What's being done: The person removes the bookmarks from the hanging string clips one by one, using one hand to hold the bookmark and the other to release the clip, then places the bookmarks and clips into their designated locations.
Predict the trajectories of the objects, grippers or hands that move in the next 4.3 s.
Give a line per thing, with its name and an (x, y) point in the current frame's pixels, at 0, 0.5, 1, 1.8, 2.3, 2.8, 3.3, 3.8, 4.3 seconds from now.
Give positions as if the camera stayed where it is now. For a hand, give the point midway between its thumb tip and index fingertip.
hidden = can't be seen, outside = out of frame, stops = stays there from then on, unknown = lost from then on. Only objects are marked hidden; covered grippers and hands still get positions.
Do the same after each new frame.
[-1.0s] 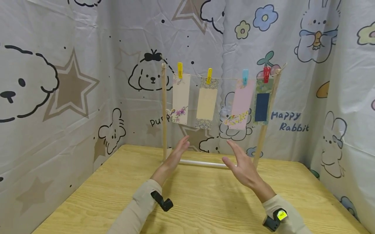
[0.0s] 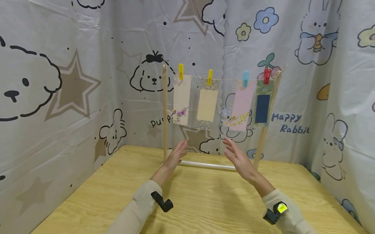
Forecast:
left hand: (186, 140) (185, 139) (183, 137) (180, 135) (177, 132) (176, 129) (175, 125) (175, 123) (175, 121)
right hand: (223, 142) (224, 138) (222, 135) (222, 127) (221, 125) (221, 123) (221, 123) (220, 122) (218, 121)

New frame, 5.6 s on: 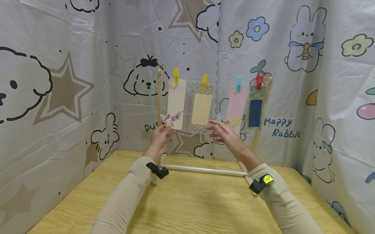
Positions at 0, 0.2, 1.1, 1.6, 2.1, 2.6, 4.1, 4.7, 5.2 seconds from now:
right hand: (211, 123) (211, 122) (212, 122) (212, 118) (212, 111) (211, 107) (210, 98) stops

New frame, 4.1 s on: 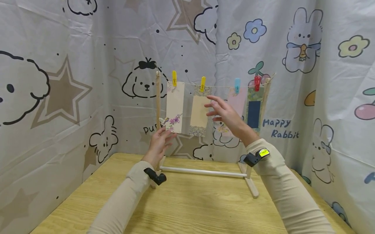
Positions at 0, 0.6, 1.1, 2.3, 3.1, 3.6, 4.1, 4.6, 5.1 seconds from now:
right hand: (209, 99) (208, 99) (206, 99) (202, 97) (199, 92) (198, 91) (195, 88) (192, 88) (191, 86)

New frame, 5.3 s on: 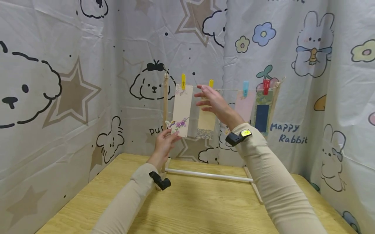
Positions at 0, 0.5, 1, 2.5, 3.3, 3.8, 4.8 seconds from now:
right hand: (199, 88) (197, 84) (194, 81) (181, 79) (184, 81) stops

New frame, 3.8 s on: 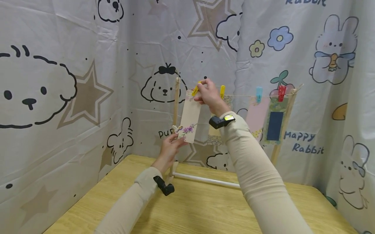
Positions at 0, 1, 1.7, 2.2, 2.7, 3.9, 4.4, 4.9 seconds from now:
yellow clothespin: (196, 90) (196, 88) (198, 84) (199, 82) (200, 81) (201, 85) (200, 88) (201, 93)
right hand: (198, 85) (198, 84) (200, 81) (202, 79) (204, 77) (204, 81) (203, 84) (203, 89)

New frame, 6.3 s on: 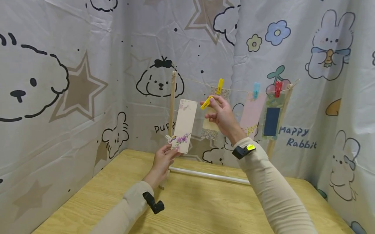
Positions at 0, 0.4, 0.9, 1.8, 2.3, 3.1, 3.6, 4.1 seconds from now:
cream bookmark with purple flowers: (185, 126) (185, 127) (186, 129) (183, 132) (183, 136) (185, 139) (184, 142) (185, 145)
yellow clothespin: (207, 102) (206, 106) (208, 110) (213, 115) (213, 120) (216, 128) (218, 134) (223, 146)
left hand: (178, 146) (178, 148) (178, 149) (177, 153) (177, 156) (177, 159) (176, 161) (177, 164)
right hand: (209, 99) (208, 101) (209, 105) (215, 110) (214, 115) (218, 123) (219, 129) (224, 139)

